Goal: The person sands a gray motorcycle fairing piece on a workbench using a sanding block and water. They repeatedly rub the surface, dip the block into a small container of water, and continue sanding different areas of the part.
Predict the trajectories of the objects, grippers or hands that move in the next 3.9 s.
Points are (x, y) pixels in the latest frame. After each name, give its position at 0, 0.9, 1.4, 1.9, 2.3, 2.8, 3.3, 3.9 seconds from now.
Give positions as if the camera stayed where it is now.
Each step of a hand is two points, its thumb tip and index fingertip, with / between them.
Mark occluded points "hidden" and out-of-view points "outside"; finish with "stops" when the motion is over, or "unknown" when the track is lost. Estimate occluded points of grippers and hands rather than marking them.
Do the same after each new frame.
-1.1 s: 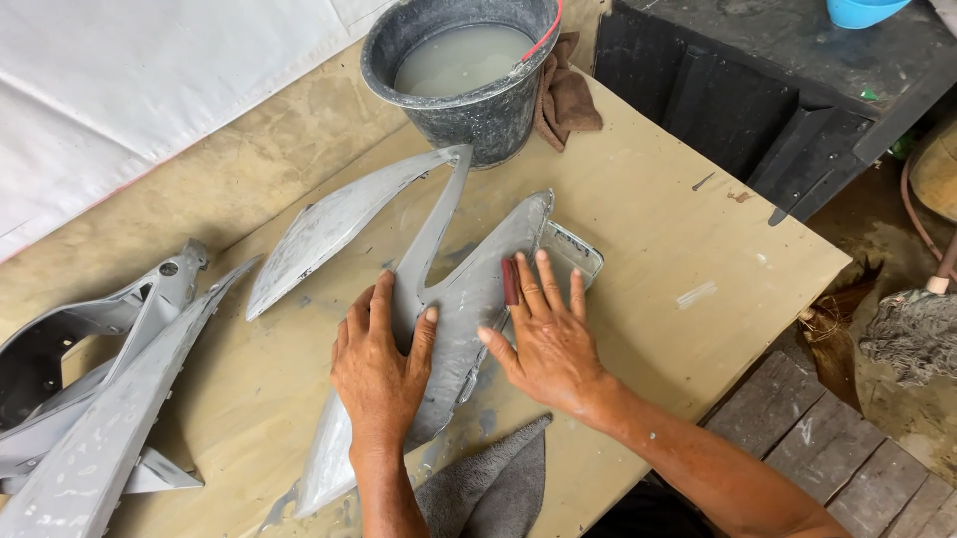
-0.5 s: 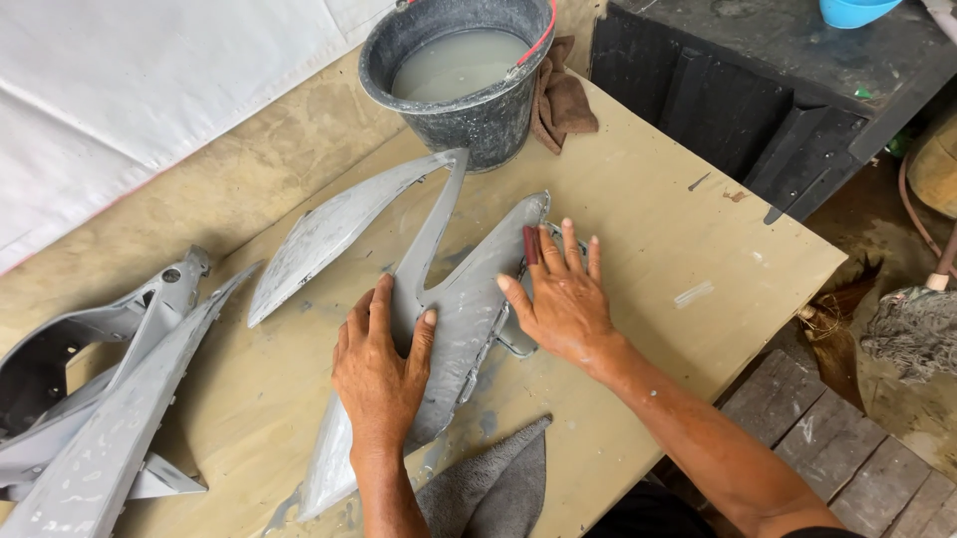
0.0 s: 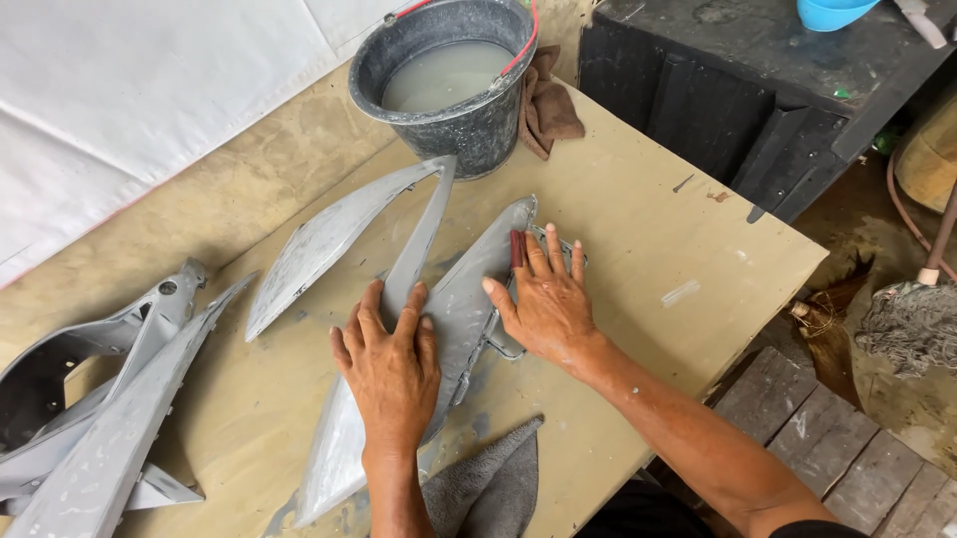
dark red sanding block: (517, 250) (505, 249) (481, 271) (516, 238) (490, 260) (514, 247) (499, 253) (441, 324)
left hand: (425, 320)/(420, 288) (445, 318)/(425, 290) (446, 319)/(398, 283) (445, 320)/(398, 282) (444, 321)/(396, 283) (445, 323)/(398, 281) (421, 319)/(395, 283) (390, 322)/(388, 287)
right hand: (491, 285)/(524, 271) (488, 284)/(516, 278) (469, 316)/(484, 265) (497, 270)/(525, 250) (479, 302)/(495, 258) (489, 280)/(517, 243) (478, 293)/(499, 250) (439, 375)/(433, 312)

